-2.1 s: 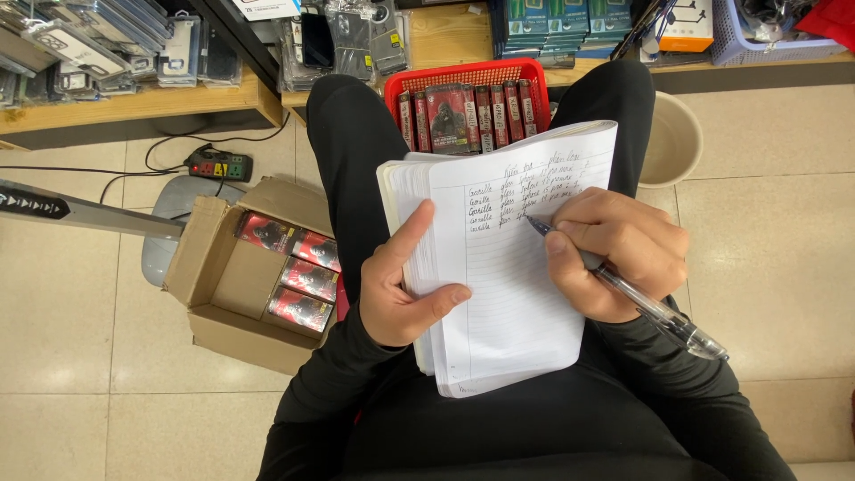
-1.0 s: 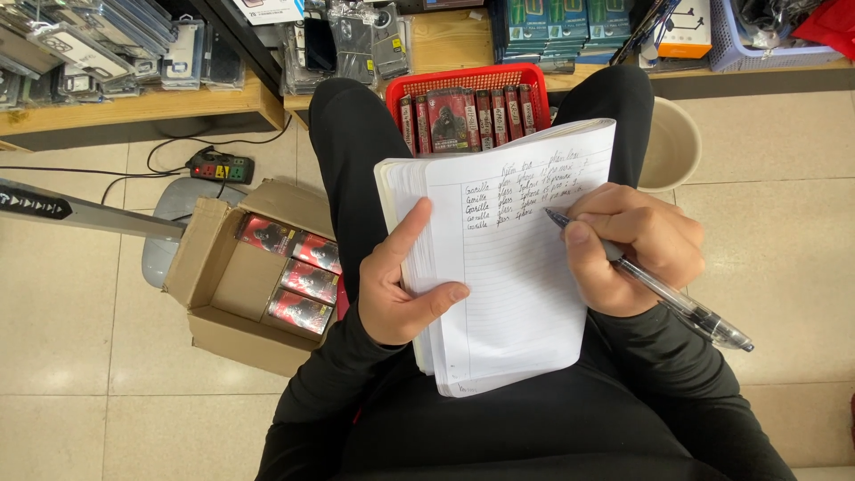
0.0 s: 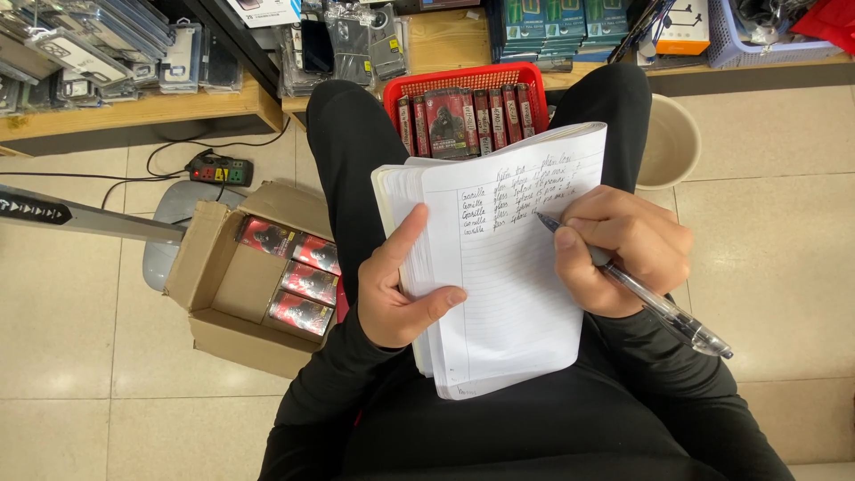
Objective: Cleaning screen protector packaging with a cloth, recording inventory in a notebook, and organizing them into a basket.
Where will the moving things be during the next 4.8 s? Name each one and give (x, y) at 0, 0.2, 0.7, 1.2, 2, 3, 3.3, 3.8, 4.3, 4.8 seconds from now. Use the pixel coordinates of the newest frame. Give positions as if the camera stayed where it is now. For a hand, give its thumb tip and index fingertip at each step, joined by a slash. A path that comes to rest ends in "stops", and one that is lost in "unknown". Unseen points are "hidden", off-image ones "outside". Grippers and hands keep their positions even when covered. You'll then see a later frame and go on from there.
clear ballpoint pen: (633, 285) (640, 283) (636, 283) (641, 282) (648, 276) (651, 277) (652, 278) (664, 276) (665, 274) (671, 272)
right hand: (559, 222)/(571, 244) (569, 220)/(580, 242) (563, 223)/(574, 244) (571, 214)/(585, 240) (577, 215)/(598, 239) (582, 212)/(607, 236) (586, 212)/(609, 237) (598, 208)/(618, 234) (593, 210)/(619, 235) (606, 203)/(618, 233)

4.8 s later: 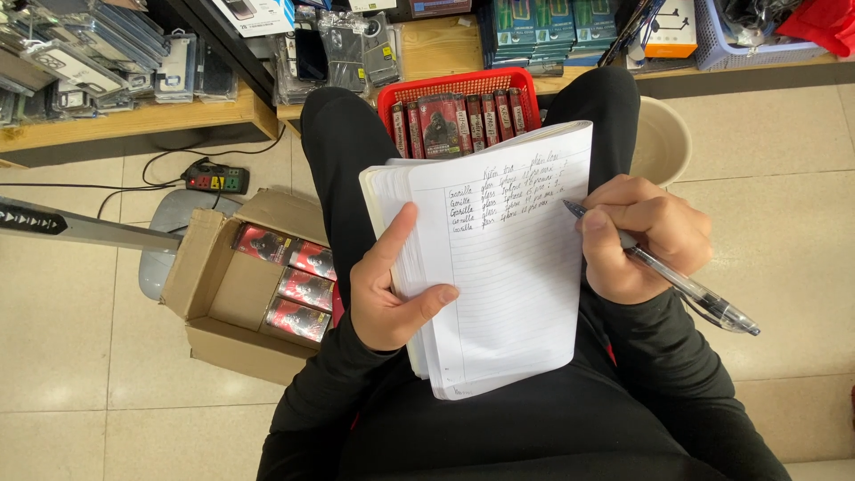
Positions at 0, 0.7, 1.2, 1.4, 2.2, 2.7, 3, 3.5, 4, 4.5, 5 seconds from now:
white lined notebook: (481, 261) (480, 262) (480, 263) (479, 262) (460, 214) (409, 161) (406, 94) (505, 70) (545, 41) (540, 38) (539, 33)
clear ballpoint pen: (660, 267) (645, 267) (650, 269) (647, 268) (617, 220) (502, 168) (500, 133) (536, 71) (561, 69) (551, 54) (525, 37)
left hand: (453, 290)/(413, 211) (454, 294)/(420, 217) (454, 296)/(421, 218) (453, 295)/(421, 218) (441, 211)/(391, 146) (395, 159)/(337, 120) (392, 92)/(343, 62) (451, 82)/(439, 74) (496, 160)/(497, 151) (497, 156)/(497, 149) (496, 165)/(494, 161)
right hand: (595, 201)/(608, 230) (578, 208)/(600, 232) (583, 206)/(601, 227) (584, 204)/(601, 229) (574, 179)/(595, 198) (472, 159)/(500, 138) (470, 117)/(468, 133) (518, 75)/(527, 75) (547, 68)/(554, 76) (546, 50)/(552, 65) (488, 56)/(499, 48)

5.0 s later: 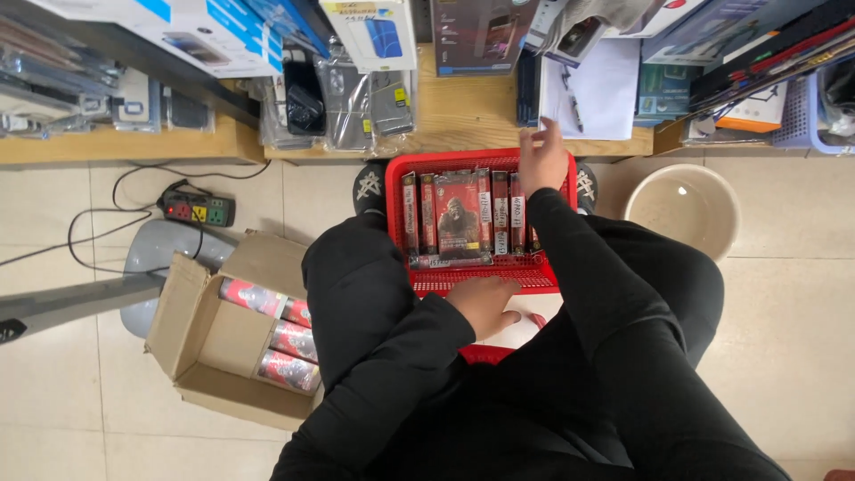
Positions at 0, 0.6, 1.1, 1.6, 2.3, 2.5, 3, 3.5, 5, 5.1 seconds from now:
red gorilla screen protector pack: (458, 216) (441, 209) (242, 341) (224, 342) (244, 319) stops
red gorilla screen protector pack: (410, 214) (410, 214) (410, 214) (410, 214) (410, 214) (410, 214) (410, 214) (410, 214) (407, 187) (407, 187)
left hand: (518, 314)/(516, 292) (484, 252)/(469, 221) (257, 322)/(246, 288) (239, 345)/(224, 351) (267, 328)/(249, 321) (267, 331)/(247, 327) (370, 368)/(361, 347) (331, 355)/(326, 343) (416, 207)/(396, 199) (421, 210)/(403, 199)
right hand: (524, 133)/(539, 122) (447, 220)/(449, 179) (294, 409)/(287, 366) (333, 421)/(337, 417) (324, 414)/(327, 409) (323, 412)/(326, 409) (359, 397)/(351, 397) (751, 314)/(688, 342) (466, 250)/(464, 245) (466, 251)/(463, 247)

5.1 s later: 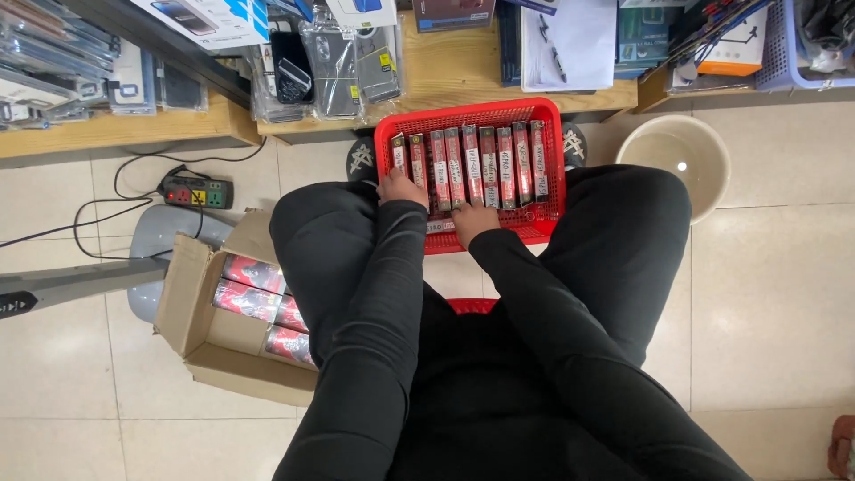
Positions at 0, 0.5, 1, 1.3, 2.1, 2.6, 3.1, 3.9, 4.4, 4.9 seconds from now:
red gorilla screen protector pack: (399, 159) (402, 160) (426, 130) (463, 124) (429, 180) (441, 184) (438, 156) (317, 88) (308, 118) (291, 164)
left hand: (414, 182)/(397, 173) (413, 188)/(404, 193) (425, 160)/(414, 154) (439, 171)/(435, 146) (371, 135)/(411, 103) (403, 158)/(438, 102) (429, 128)/(400, 94) (311, 53)/(311, 60) (315, 91)/(294, 73) (297, 138)/(273, 116)
right hand: (461, 221)/(458, 218) (476, 231)/(477, 231) (464, 178)/(468, 179) (491, 140)/(477, 138) (447, 165)/(436, 180) (447, 175)/(444, 167) (539, 34)/(523, 45) outside outside outside

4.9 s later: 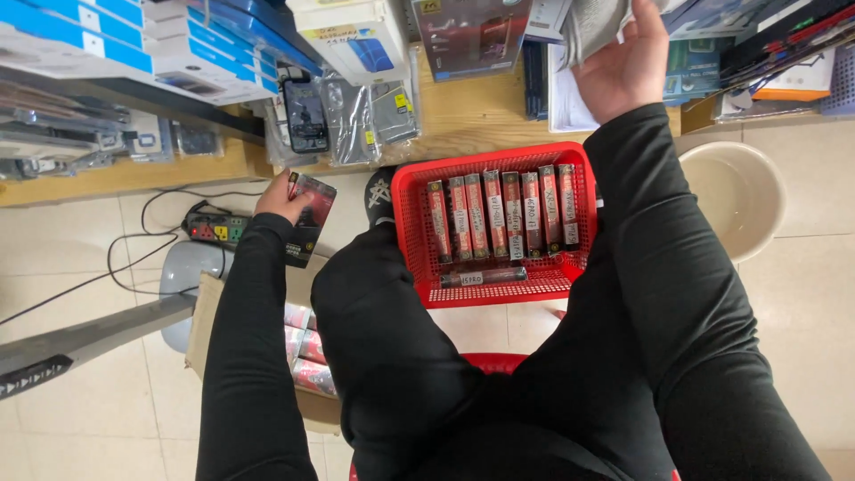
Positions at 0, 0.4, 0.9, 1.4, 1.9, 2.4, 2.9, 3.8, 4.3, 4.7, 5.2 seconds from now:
red gorilla screen protector pack: (306, 219) (307, 286) (235, 341) (471, 258) (409, 287) (414, 291) (470, 343) (439, 313) (477, 340) (400, 280) (464, 317)
gray cleaning cloth: (598, 24) (619, 50) (559, 223) (527, 305) (489, 365) (401, 467) (461, 381) (435, 429) (525, 300) (415, 420) (465, 390)
left hand: (312, 192)/(287, 168) (315, 282)/(302, 268) (199, 316)/(166, 301) (425, 255)/(440, 224) (351, 248)/(391, 232) (408, 277)/(452, 247) (461, 297)/(478, 246) (404, 272)/(434, 241) (446, 294)/(476, 251) (342, 253)/(366, 209) (434, 277)/(454, 241)
right hand: outside (648, 3)/outside (553, 174)/(561, 157) (526, 249)/(508, 255) (477, 338)/(471, 324) (418, 462)/(392, 403) (468, 355)/(461, 286) (422, 418)/(411, 355) (559, 283)/(543, 249) (404, 430)/(384, 382) (449, 368)/(445, 307)

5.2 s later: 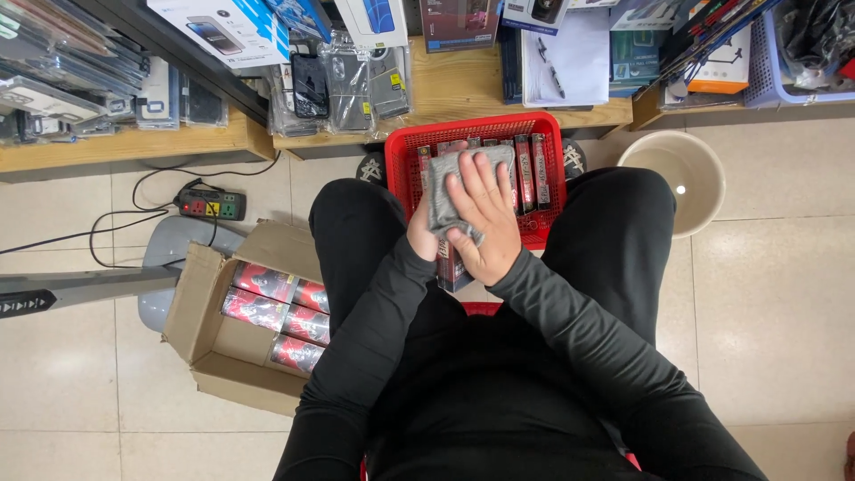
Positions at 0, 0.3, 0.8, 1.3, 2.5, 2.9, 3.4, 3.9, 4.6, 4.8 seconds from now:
red gorilla screen protector pack: (457, 224) (465, 220) (459, 232) (467, 232) (468, 232) (474, 220) (466, 235) (459, 236) (454, 218) (446, 218)
gray cleaning cloth: (468, 190) (520, 172) (498, 179) (511, 180) (508, 180) (540, 180) (505, 190) (493, 197) (489, 172) (449, 193)
left hand: (432, 184)/(450, 155) (459, 204)/(461, 148) (477, 239)/(474, 199) (480, 234)/(481, 193) (480, 239)/(481, 201) (487, 235)/(483, 190) (485, 243)/(483, 199) (480, 226)/(480, 190) (426, 166)/(445, 130) (407, 155)/(441, 134)
right hand: (447, 235)/(446, 176) (550, 174)/(537, 154) (532, 217)/(482, 178) (537, 186)/(494, 166) (533, 198)/(492, 178) (562, 161)/(522, 163) (524, 203)/(487, 179) (515, 232)/(473, 196) (512, 228)/(470, 169) (443, 256)/(422, 201)

